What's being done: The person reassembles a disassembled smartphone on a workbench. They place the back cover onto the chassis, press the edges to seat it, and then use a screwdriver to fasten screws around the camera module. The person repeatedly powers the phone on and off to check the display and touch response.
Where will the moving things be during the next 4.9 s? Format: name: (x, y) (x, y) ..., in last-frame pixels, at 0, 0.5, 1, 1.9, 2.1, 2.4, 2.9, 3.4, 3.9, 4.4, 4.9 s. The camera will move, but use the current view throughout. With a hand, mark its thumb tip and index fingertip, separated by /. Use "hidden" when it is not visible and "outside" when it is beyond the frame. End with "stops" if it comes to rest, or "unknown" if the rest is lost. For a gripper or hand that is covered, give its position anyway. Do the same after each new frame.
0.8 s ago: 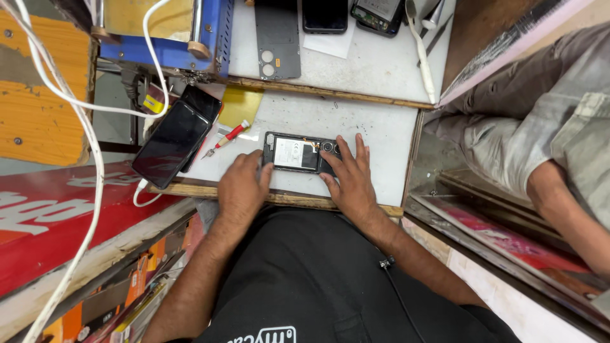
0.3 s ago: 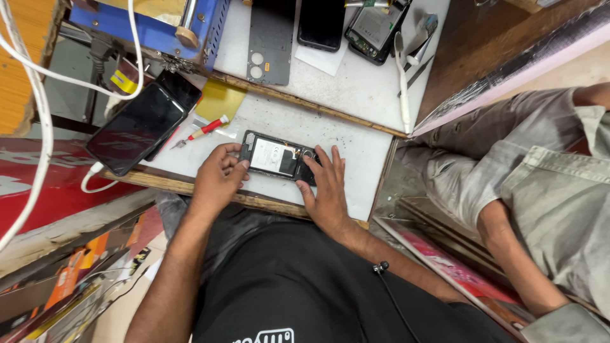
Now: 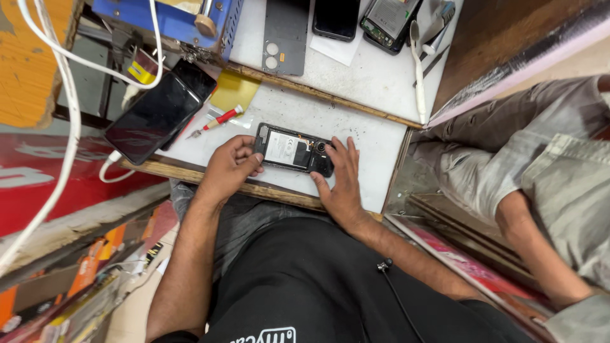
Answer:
black smartphone with exposed battery: (295, 152) (288, 161) (280, 149) (288, 152) (288, 154) (288, 152) (288, 153) (292, 154) stops
left hand: (260, 159)/(260, 146) (256, 165)/(260, 154) (253, 179)/(259, 154) (263, 185)/(272, 151) (263, 187)/(271, 153) (263, 186)/(271, 152) (263, 185)/(270, 152) (267, 183)/(276, 152) stops
right hand: (312, 176)/(327, 147) (304, 180)/(323, 152) (318, 169)/(347, 141) (306, 162)/(328, 124) (307, 159)/(327, 125) (307, 161)/(327, 124) (307, 161)/(326, 126) (313, 161)/(331, 129) stops

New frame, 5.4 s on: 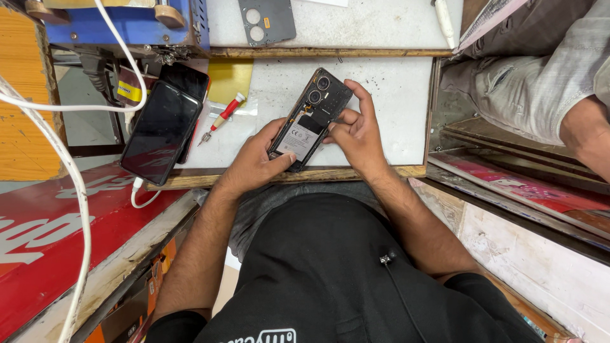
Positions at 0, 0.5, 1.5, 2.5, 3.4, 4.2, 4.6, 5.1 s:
black smartphone with exposed battery: (311, 119) (311, 121) (312, 123) (311, 123) (297, 111) (311, 120) stops
left hand: (292, 157)/(295, 122) (290, 158)/(294, 122) (291, 159)/(294, 122) (291, 160)/(293, 122) (281, 152)/(281, 112) (294, 156)/(294, 118) stops
right hand: (334, 126)/(348, 82) (338, 124)/(347, 86) (342, 121)/(345, 89) (347, 113)/(343, 93) (384, 75)/(374, 68) (346, 112)/(342, 82) (353, 102)/(343, 88) (356, 100)/(345, 89)

